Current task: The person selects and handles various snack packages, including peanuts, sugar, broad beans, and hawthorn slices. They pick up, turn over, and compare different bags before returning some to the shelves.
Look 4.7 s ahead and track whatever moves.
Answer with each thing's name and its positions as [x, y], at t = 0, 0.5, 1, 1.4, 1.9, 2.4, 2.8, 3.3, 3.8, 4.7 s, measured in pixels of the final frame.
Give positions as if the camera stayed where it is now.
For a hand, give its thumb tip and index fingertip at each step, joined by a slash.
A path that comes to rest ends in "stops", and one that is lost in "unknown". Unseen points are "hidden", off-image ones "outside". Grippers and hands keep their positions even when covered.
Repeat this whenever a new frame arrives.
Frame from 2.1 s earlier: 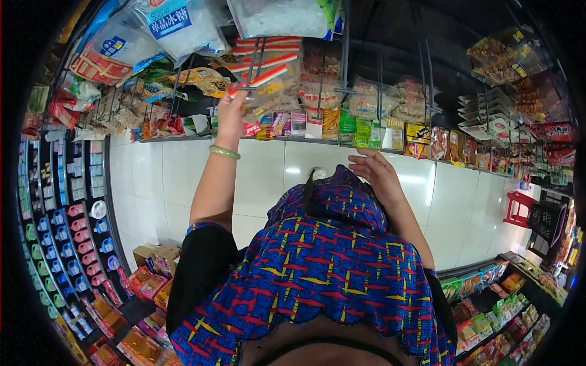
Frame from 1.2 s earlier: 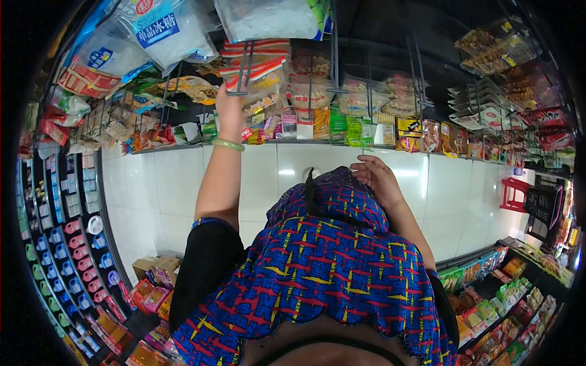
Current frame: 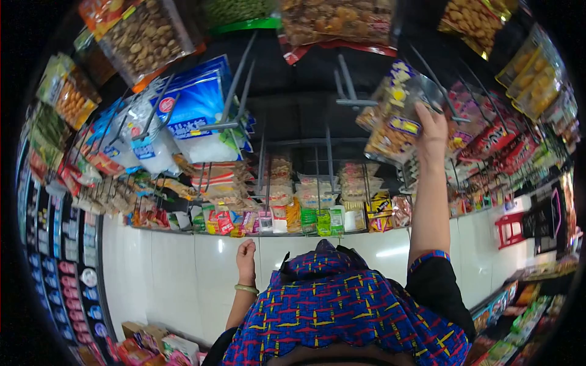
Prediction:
broad bean bag with blue and yellow label: [379, 108] [378, 168] [255, 162] [251, 163] [249, 118] [294, 113] stops
broad bean bag with blue and yellow label: [403, 124] [411, 176] [325, 192] [317, 202] [280, 204] [241, 168] [264, 137] stops
bean snack bag with purple and pink label: [467, 119] [467, 119] [467, 119] [467, 119] [467, 119] [467, 119] [467, 119] [451, 127] [453, 132] [479, 170]
left hand: [252, 244]/[251, 241] [310, 220]/[307, 196] [227, 167]/[233, 155] [221, 159]/[231, 153] [230, 118]/[235, 109] [224, 188]/[228, 178] [241, 204]/[245, 195] [283, 212]/[286, 207] [315, 228]/[317, 224] [350, 222]/[350, 218]
right hand: [420, 106]/[420, 97] [437, 156]/[433, 140] [334, 179]/[326, 167] [326, 191]/[319, 178] [283, 185]/[279, 174] [249, 136]/[247, 135] [299, 150]/[312, 133] [481, 124]/[492, 114] [484, 118]/[481, 111] [511, 153]/[510, 154]

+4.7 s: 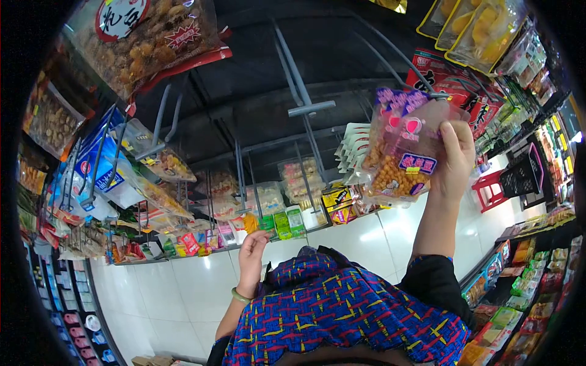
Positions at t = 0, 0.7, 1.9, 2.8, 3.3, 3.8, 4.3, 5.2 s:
bean snack bag with purple and pink label: hidden [260, 208] [194, 129] [195, 115] [195, 115] [195, 115] [195, 115] hidden
bean snack bag with purple and pink label: [410, 154] [306, 223] [296, 213] [187, 178] [192, 160] [204, 134] [204, 134] hidden
bean snack bag with purple and pink label: hidden hidden [271, 186] [289, 202] [292, 206] [271, 205] [187, 164] [212, 124]
left hand: [263, 239]/[265, 234] [247, 208]/[253, 204] [165, 121]/[165, 114] [145, 164]/[148, 161] [154, 131]/[157, 129] [259, 203]/[242, 180] [155, 154]/[156, 150] [225, 154]/[197, 144]
right hand: [448, 126]/[447, 127] [326, 180]/[329, 183] [305, 188]/[308, 191] [306, 181]/[297, 176] [305, 184]/[297, 181] [286, 184]/[274, 181] [281, 194]/[269, 185] [378, 182]/[377, 175]

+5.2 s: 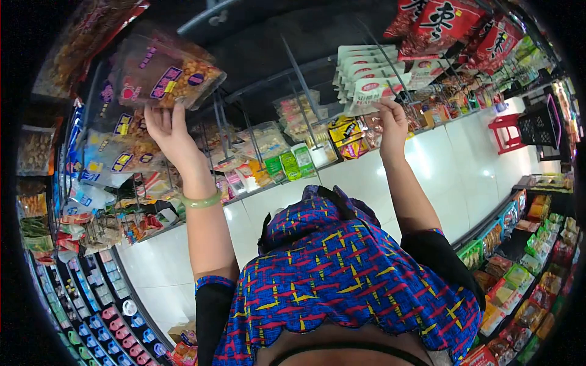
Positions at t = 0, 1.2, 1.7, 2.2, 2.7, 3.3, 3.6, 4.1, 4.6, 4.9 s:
bean snack bag with purple and pink label: [165, 78] [172, 117] stops
white hawthorn slices packet: hidden hidden [250, 192] [190, 201] [182, 189] [182, 162] [158, 166] [158, 166] [158, 166] hidden
white hawthorn slices packet: [375, 93] [399, 142] [286, 170] [274, 168] [281, 183] [265, 193] [246, 197] [191, 182] [193, 162] [194, 159]
left hand: [179, 105]/[151, 104] [271, 197]/[270, 187] [263, 192]/[263, 179] [187, 201]/[188, 198] [174, 190]/[176, 187] [175, 159]/[175, 156] [213, 190]/[220, 181] [174, 187]/[175, 187] [178, 170]/[179, 169] [218, 195]/[217, 192]
right hand: [381, 110]/[379, 102] [428, 124]/[425, 116] [314, 149]/[308, 140] [296, 153]/[289, 144] [302, 173]/[297, 166] [280, 184]/[276, 182] [261, 188]/[257, 188] [249, 199]/[245, 193] [280, 192]/[278, 186] [361, 145]/[366, 135]

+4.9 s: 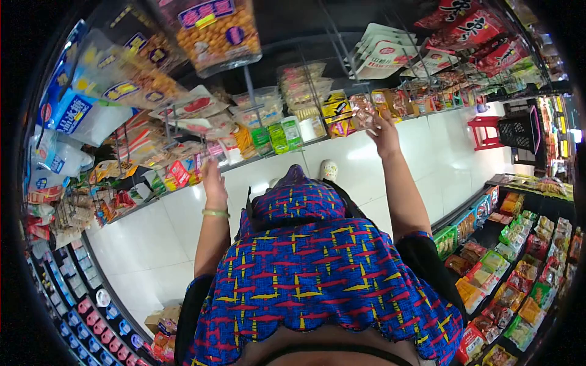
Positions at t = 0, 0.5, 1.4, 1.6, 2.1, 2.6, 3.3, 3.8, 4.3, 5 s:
white hawthorn slices packet: hidden hidden hidden hidden [315, 129] [199, 148] [181, 121] [185, 104] stops
white hawthorn slices packet: [385, 59] [388, 60] [427, 103] [424, 121] [376, 128] [359, 138] [348, 150] [332, 147] [205, 146] [188, 139]
left hand: [215, 161]/[211, 159] [253, 183]/[249, 181] [351, 133]/[343, 127] [387, 125]/[376, 109] [268, 143]/[263, 134] [169, 161]/[171, 157] [157, 128]/[160, 126] [230, 140]/[228, 131] [185, 153]/[183, 148] [166, 140]/[167, 142]
right hand: [378, 117]/[380, 110] [411, 54]/[413, 50] [443, 92]/[440, 87] [442, 109]/[438, 105] [397, 119]/[391, 124] [380, 127]/[373, 129] [368, 145]/[359, 146] [349, 140]/[340, 141] [327, 147]/[315, 144] [347, 144]/[338, 144]

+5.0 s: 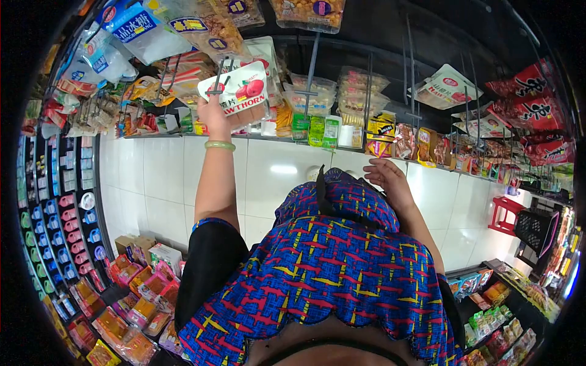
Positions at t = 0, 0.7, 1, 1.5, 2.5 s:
white hawthorn slices packet: [236, 93] [245, 74] stops
pair of white hawthorn slices packets: [446, 89] [446, 89] [447, 89] [462, 137] [344, 156]
left hand: [216, 85]/[216, 88] [269, 133]/[250, 134] [261, 215]/[251, 217] [286, 176]/[278, 172] [310, 150]/[316, 138]
right hand: [381, 165]/[372, 161] [459, 130]/[459, 127] [470, 95]/[471, 92] [486, 136]/[483, 131] [380, 152]/[373, 143]

